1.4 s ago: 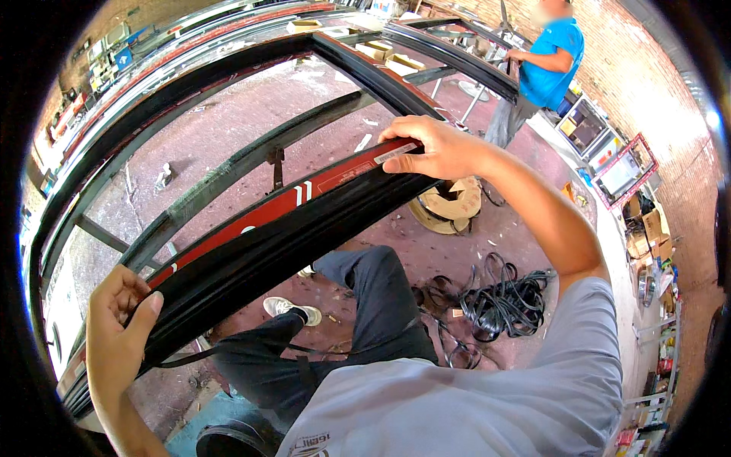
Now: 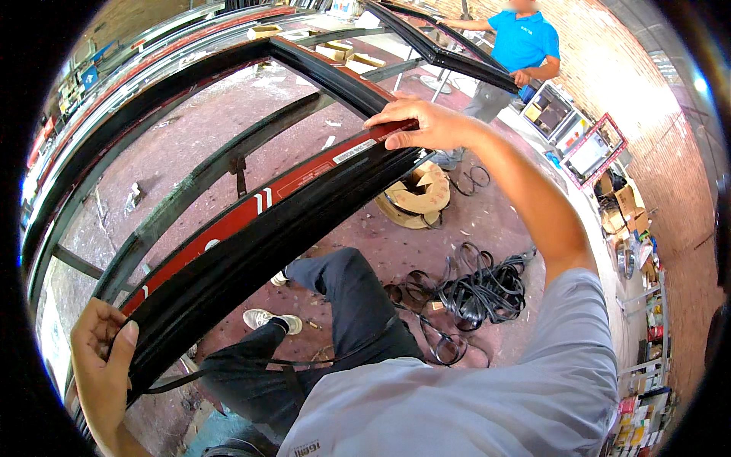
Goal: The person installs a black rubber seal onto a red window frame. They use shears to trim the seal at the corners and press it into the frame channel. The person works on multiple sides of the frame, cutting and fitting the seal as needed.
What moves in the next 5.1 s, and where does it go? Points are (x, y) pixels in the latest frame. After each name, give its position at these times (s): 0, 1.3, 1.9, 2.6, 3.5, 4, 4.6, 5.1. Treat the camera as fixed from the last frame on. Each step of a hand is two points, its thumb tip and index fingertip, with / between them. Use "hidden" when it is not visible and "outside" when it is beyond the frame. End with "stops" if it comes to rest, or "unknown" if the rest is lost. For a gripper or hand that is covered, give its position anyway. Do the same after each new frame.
red and black window frame: (257, 228) (265, 223) (216, 263) (243, 234) (259, 221) (262, 222) (264, 223) (275, 213)
black rubber seal strip: (183, 380) (197, 366) (235, 338) (250, 336) (268, 315) (247, 331) (259, 319) (247, 338)
left hand: (128, 327)/(121, 326) (145, 318)/(135, 318) (194, 280)/(177, 278) (215, 258)/(172, 259) (229, 244)/(199, 226) stops
right hand: (386, 150)/(366, 127) (380, 149)/(369, 127) (249, 247)/(255, 189) (238, 252)/(263, 199) (285, 218)/(292, 176) (308, 201)/(306, 165) (397, 145)/(379, 122) (414, 111)/(391, 105)

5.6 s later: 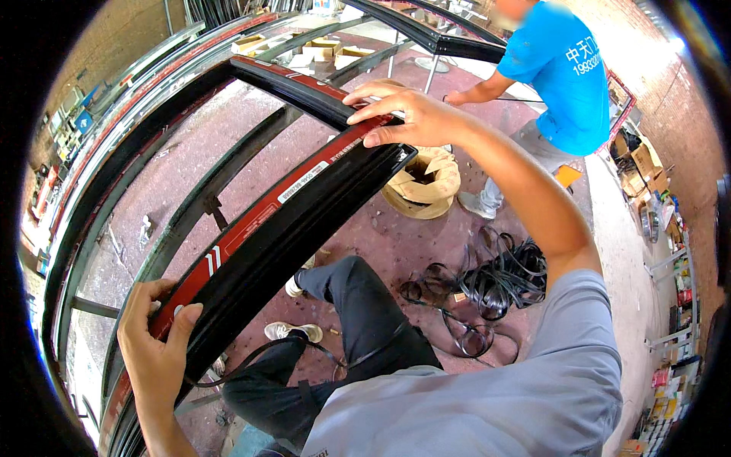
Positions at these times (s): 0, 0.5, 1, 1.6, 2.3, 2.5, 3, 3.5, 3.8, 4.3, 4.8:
red and black window frame: (234, 257) (234, 255) (225, 262) (222, 273) (228, 265) (222, 268) (214, 277) (228, 261) (226, 260) (219, 271) (210, 282)
black rubber seal strip: (240, 368) (239, 368) (239, 368) (232, 388) (172, 425) (157, 423) hidden hidden hidden hidden hidden
left hand: (196, 306)/(169, 293) (199, 303)/(171, 290) (192, 302)/(172, 287) (196, 303)/(172, 282) (192, 297)/(172, 297) (184, 311)/(165, 308) (175, 319)/(156, 323) (194, 303)/(170, 292) (191, 304)/(169, 293) (180, 318)/(164, 310) (170, 329)/(154, 322)
right hand: (369, 144)/(354, 122) (361, 320)/(352, 307) (260, 414)/(230, 394) (241, 419)/(247, 420) (155, 433)/(173, 449) (149, 429)/(158, 443) (137, 439)/(141, 449) (135, 436)/(119, 422) (136, 436)/(127, 433) (132, 434)/(124, 433) (135, 439)/(126, 439)

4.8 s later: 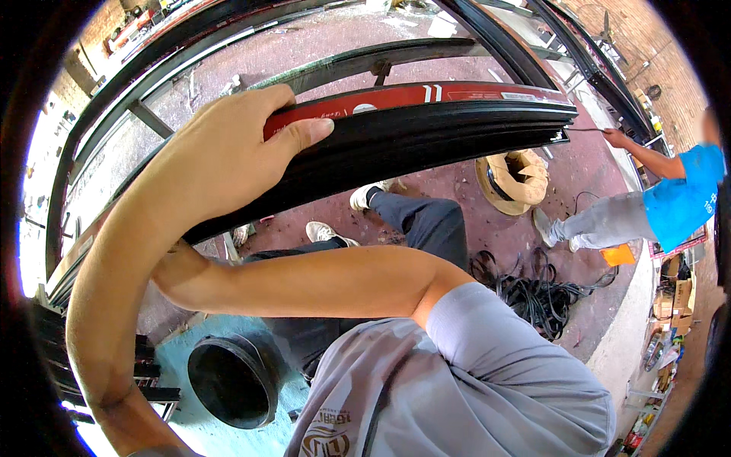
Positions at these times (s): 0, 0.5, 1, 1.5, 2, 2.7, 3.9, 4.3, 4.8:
red and black window frame: (354, 126) (358, 123) (357, 123) (346, 128) (328, 131) (317, 133) (311, 146) (311, 146) (247, 167)
black rubber seal strip: hidden hidden hidden hidden hidden hidden (199, 279) (195, 308) (164, 286)
left hand: (318, 127)/(281, 118) (324, 127)/(279, 118) (320, 129)/(277, 117) (300, 137)/(259, 127) (277, 144)/(237, 137) (254, 161)/(220, 147) (220, 289)/(185, 255) (235, 323)/(233, 314) (190, 315)/(192, 307)
right hand: (126, 255)/(113, 251) (122, 247)/(112, 239) (115, 243)/(105, 235) (115, 238)/(105, 232) (113, 231)/(105, 231) (121, 227)/(115, 236) (263, 318)/(258, 308) (255, 337)/(243, 327) (335, 155)/(292, 137)

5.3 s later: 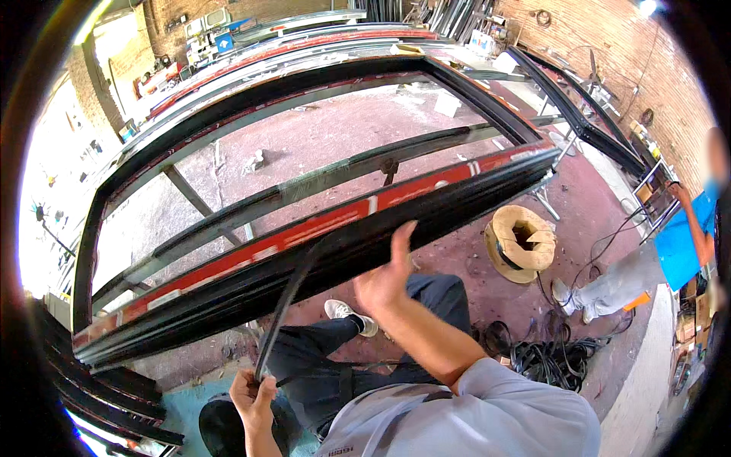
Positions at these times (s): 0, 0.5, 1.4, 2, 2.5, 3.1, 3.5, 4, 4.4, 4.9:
red and black window frame: (320, 240) (300, 249) (306, 253) (315, 242) (348, 208) (345, 228) stops
black rubber seal strip: (280, 314) (323, 311) (283, 354) (276, 362) (349, 295) (366, 295) (362, 314) (327, 362) (275, 382) (319, 370)
left hand: (269, 378)/(263, 379) (293, 378)/(287, 365) (215, 413)/(246, 404) (209, 399)/(224, 392) (274, 352)/(312, 351) (347, 378)/(340, 355) (356, 383)/(353, 352) (303, 423)/(303, 385) (258, 414)/(247, 388) (310, 426)/(288, 404)
right hand: (411, 226)/(380, 205) (421, 200)/(383, 188) (455, 146)/(431, 140) (362, 388)/(353, 373) (416, 382)/(416, 373) (447, 257)/(442, 248) (493, 229)/(492, 234) (487, 241)/(479, 218) (395, 382)/(366, 361) (320, 381)/(296, 392)

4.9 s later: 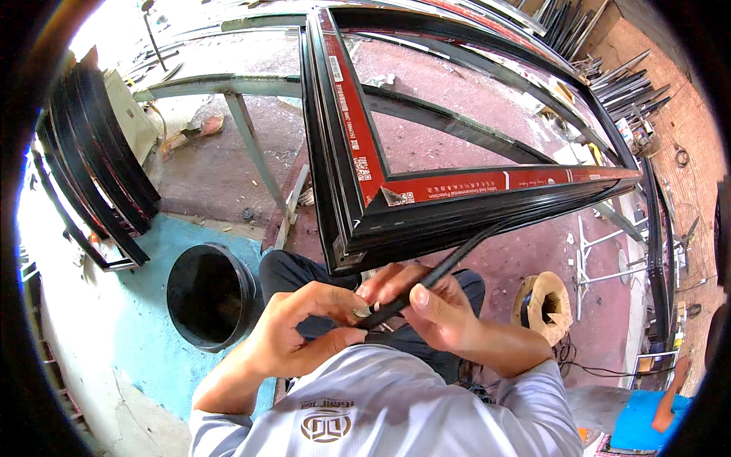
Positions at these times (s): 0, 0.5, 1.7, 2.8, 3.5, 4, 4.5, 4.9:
red and black window frame: (457, 197) (457, 197) (397, 211) (396, 202) (396, 199) (395, 193) (395, 188) (392, 187)
black rubber seal strip: (423, 286) (538, 179) (495, 143) (495, 140) stops
left hand: (355, 333)/(358, 299) (334, 246)/(339, 252) (344, 218)/(333, 265) (351, 226)/(333, 258) (351, 225)/(332, 256) (350, 222)/(331, 252) (346, 217)/(331, 250) (347, 216)/(335, 249)
right hand: (426, 295)/(380, 293) (476, 179)/(485, 150) (454, 161)/(468, 177) (456, 155)/(483, 180) (451, 158)/(472, 177) stops

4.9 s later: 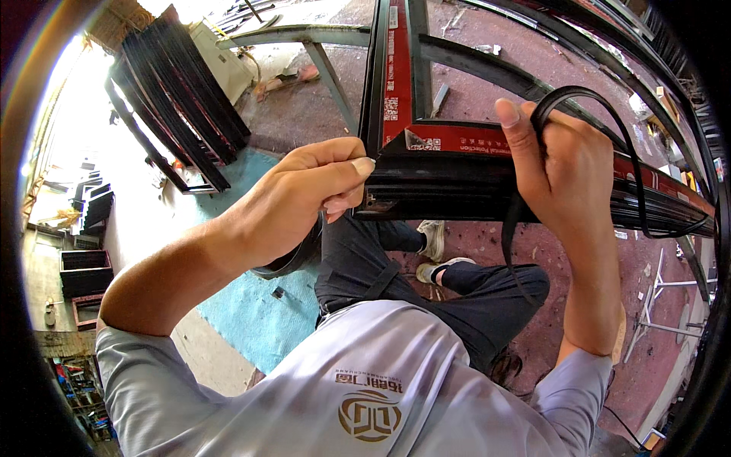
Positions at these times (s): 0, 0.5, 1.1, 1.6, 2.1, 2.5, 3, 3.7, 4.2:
red and black window frame: (466, 151) (468, 154) (475, 152) (480, 157) (481, 160) (485, 160) (483, 159) (483, 157) (491, 161)
black rubber seal strip: (554, 97) (560, 99) (563, 99) (568, 101) stops
left hand: (368, 159)/(348, 190) (350, 153)/(340, 192) (368, 154)/(350, 183) (379, 155)/(364, 184) (372, 178)/(358, 194) (385, 167)/(354, 196) (373, 170)/(354, 191) (351, 159)/(361, 148) (379, 200)/(373, 179)
right hand: (498, 110)/(531, 144) (502, 114)/(534, 150) (509, 107)/(543, 152) (511, 111)/(541, 153) (508, 113)/(538, 152) (509, 113)/(539, 154) (506, 114)/(537, 151) (518, 112)/(545, 152) (523, 111)/(551, 156)

